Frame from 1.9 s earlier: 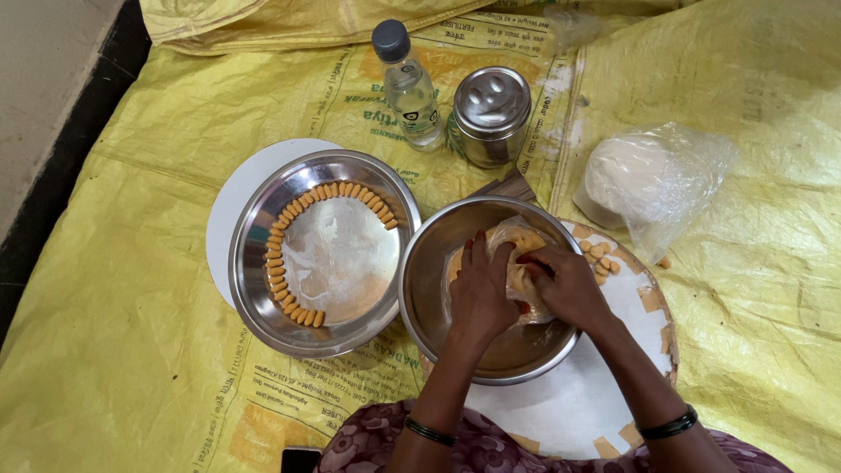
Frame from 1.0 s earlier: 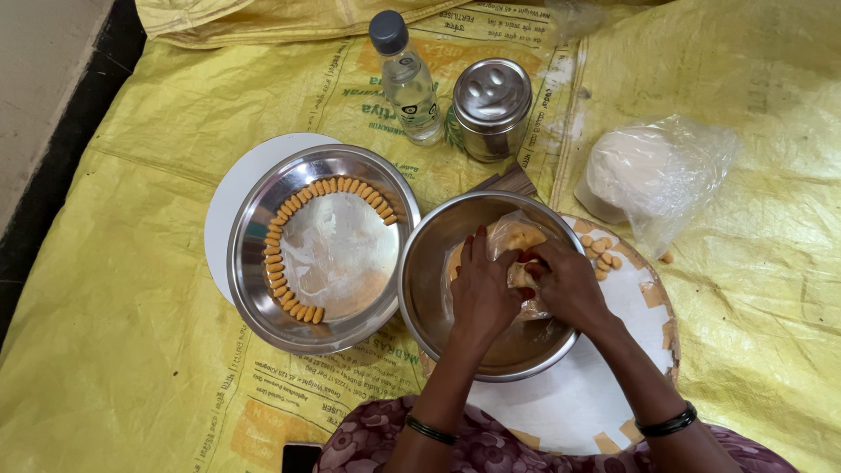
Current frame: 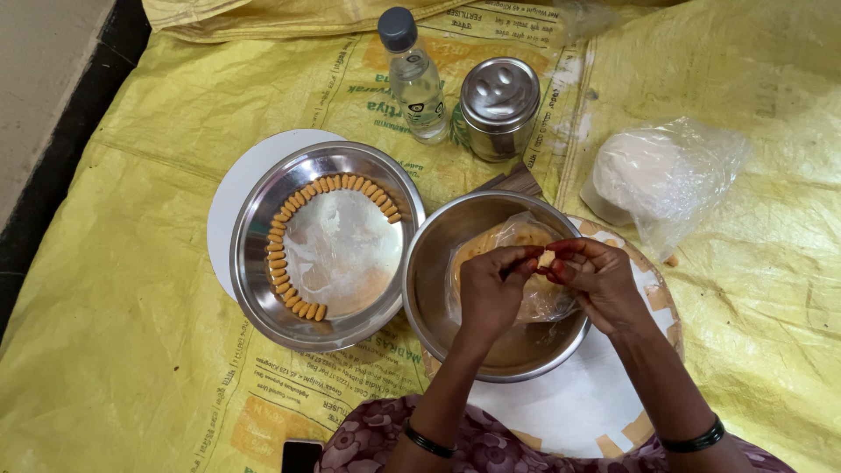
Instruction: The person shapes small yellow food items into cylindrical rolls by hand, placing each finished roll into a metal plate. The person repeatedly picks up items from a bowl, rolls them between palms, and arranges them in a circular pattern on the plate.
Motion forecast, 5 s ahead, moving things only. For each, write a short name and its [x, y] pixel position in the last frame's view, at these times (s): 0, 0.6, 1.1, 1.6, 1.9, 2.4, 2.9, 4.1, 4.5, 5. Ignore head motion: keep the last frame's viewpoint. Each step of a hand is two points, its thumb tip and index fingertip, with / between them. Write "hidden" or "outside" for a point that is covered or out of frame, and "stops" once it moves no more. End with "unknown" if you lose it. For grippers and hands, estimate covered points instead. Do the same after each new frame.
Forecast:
left hand: [532, 262]/[538, 247] [536, 259]/[538, 248] [538, 267]/[545, 242] [542, 267]/[547, 235] [535, 265]/[540, 241] [543, 261]/[528, 248] [547, 274]/[541, 249] [541, 267]/[524, 233] [538, 260]/[517, 232] [551, 267]/[536, 241]

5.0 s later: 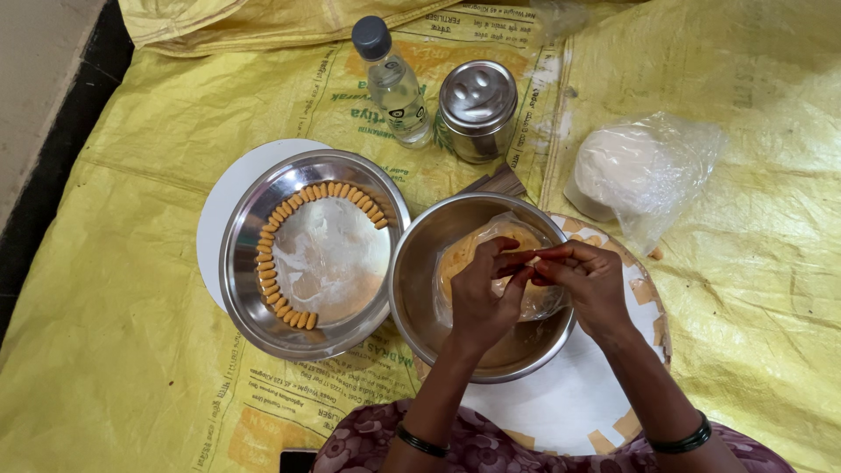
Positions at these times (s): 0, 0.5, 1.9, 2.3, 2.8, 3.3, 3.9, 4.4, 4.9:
small yellow dough piece: [532, 261] [528, 261] [479, 281] [481, 281] [473, 290] [490, 294] [487, 288] [485, 282] [479, 293]
left hand: [530, 268]/[514, 242] [520, 262]/[498, 233] [423, 246]/[481, 199] [419, 245]/[480, 206] [409, 244]/[477, 202] [433, 246]/[501, 206] [428, 248]/[497, 207] [414, 251]/[483, 206] [414, 247]/[482, 202]
right hand: [543, 263]/[540, 252] [535, 269]/[534, 254] [498, 312]/[483, 287] [502, 309]/[489, 278] [527, 304]/[493, 273] [500, 298]/[503, 282] [501, 313]/[494, 298] [500, 305]/[493, 273] [495, 331]/[479, 292]

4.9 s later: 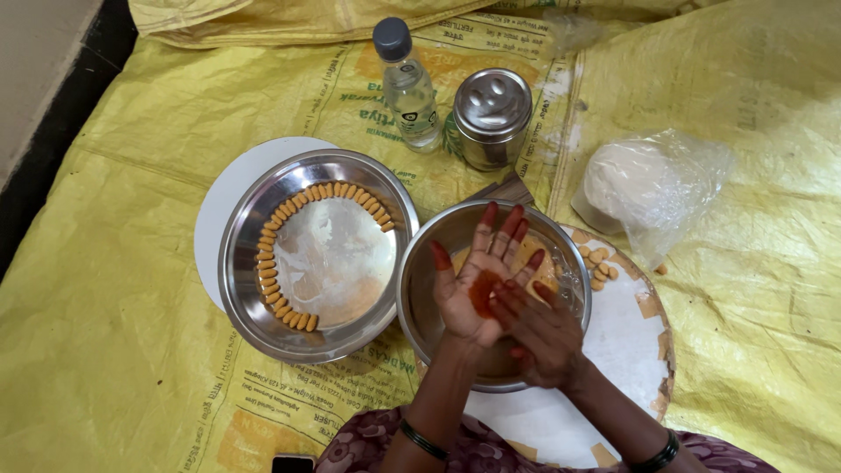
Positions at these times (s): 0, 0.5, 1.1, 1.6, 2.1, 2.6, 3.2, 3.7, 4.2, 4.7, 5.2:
small yellow dough piece: [493, 294] [501, 280] [496, 288] [497, 288] [499, 288] [499, 288] [499, 289] [543, 276] [613, 257] hidden hidden
left hand: [431, 245]/[498, 204] [434, 247]/[501, 206] [426, 250]/[493, 207] [437, 249]/[507, 212] [422, 250]/[490, 208] [439, 249]/[507, 212] [429, 245]/[492, 205] [508, 248]/[519, 227] [539, 263]/[546, 245] [541, 275]/[542, 263] [549, 312]/[538, 249]
right hand: [508, 334]/[492, 294] [518, 311]/[512, 271] [514, 323]/[498, 287] [508, 336]/[499, 291] [521, 315]/[505, 281] [504, 332]/[495, 285] [506, 302]/[508, 281] [551, 283]/[542, 264] [628, 247]/[617, 248] [632, 249]/[625, 251] [621, 264]/[615, 258]

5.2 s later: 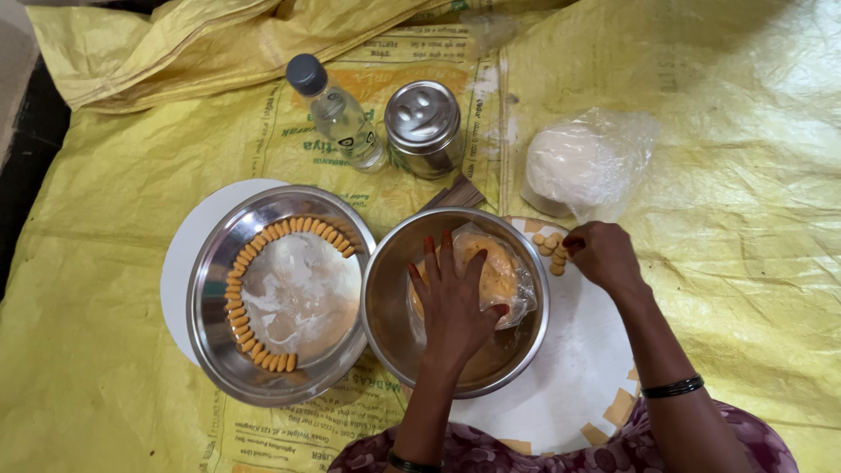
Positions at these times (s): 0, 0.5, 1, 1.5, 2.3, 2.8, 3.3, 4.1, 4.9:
left hand: [505, 311]/[482, 252] [501, 319]/[470, 245] [496, 320]/[465, 244] [492, 317]/[465, 243] [496, 319]/[465, 247] [494, 315]/[465, 250] [487, 279]/[489, 266] [481, 272]/[465, 250] [472, 272]/[456, 250]
right hand: [573, 248]/[566, 243] [494, 276]/[488, 262] [487, 280]/[476, 269] [487, 280]/[479, 272] [487, 286]/[477, 273] [497, 265]/[489, 256] [502, 274]/[502, 258] [503, 273]/[496, 260] [504, 271]/[493, 262]

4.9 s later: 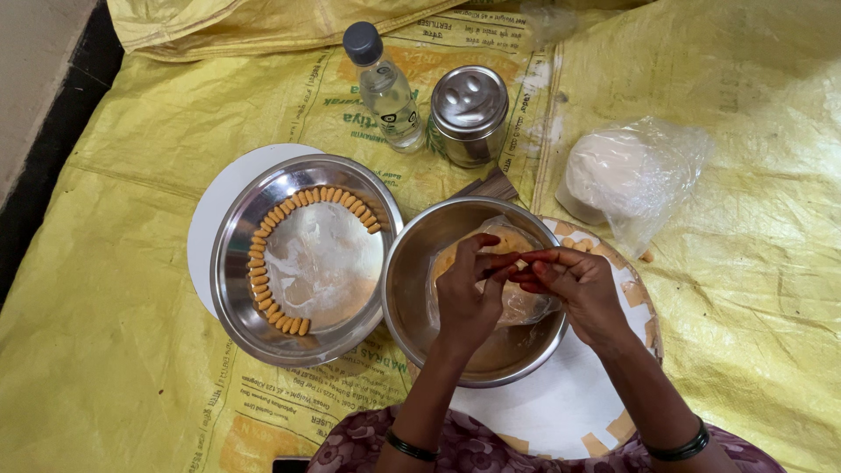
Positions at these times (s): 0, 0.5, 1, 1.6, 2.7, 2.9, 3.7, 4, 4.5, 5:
small yellow dough piece: [520, 264] [525, 264] [526, 265] hidden [527, 267] [527, 266] [481, 279] hidden hidden hidden
left hand: [506, 265]/[494, 241] [519, 267]/[491, 233] [520, 272]/[502, 238] [522, 275]/[507, 239] [524, 272]/[501, 238] [524, 271]/[501, 237] [416, 254]/[471, 210] [408, 255]/[470, 209] [420, 259]/[485, 214] [408, 255]/[475, 208]
right hand: [536, 269]/[526, 259] [530, 271]/[529, 257] [536, 271]/[534, 251] [534, 275]/[529, 258] [539, 273]/[534, 256] [539, 270]/[534, 254] [492, 311]/[487, 283] [490, 324]/[477, 296] [501, 312]/[492, 276] [495, 332]/[473, 298]

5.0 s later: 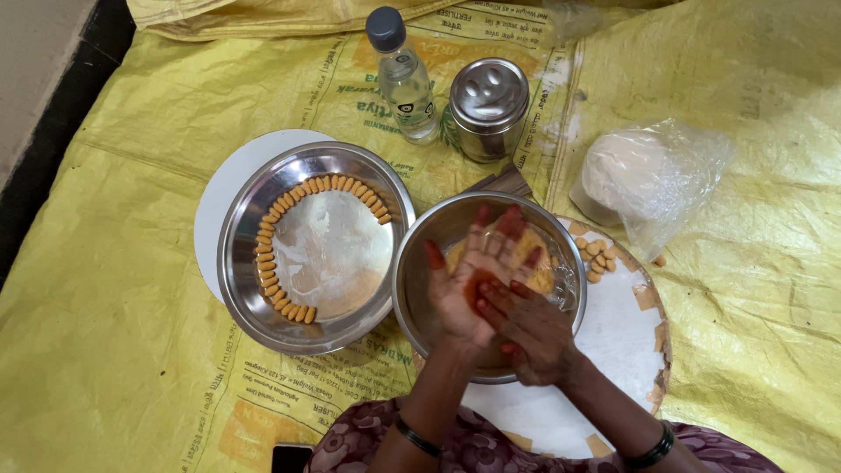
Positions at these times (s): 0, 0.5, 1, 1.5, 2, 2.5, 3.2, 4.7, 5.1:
left hand: [423, 246]/[491, 202] [429, 247]/[495, 207] [431, 243]/[497, 203] [433, 243]/[498, 205] [439, 242]/[510, 204] [437, 243]/[503, 205] [430, 240]/[497, 203] stops
right hand: [505, 326]/[484, 292] [511, 309]/[497, 277] [507, 324]/[489, 290] [513, 307]/[502, 274] [515, 327]/[498, 285] [521, 311]/[509, 274] [511, 316]/[500, 280] [515, 314]/[501, 273] [499, 322]/[488, 281]

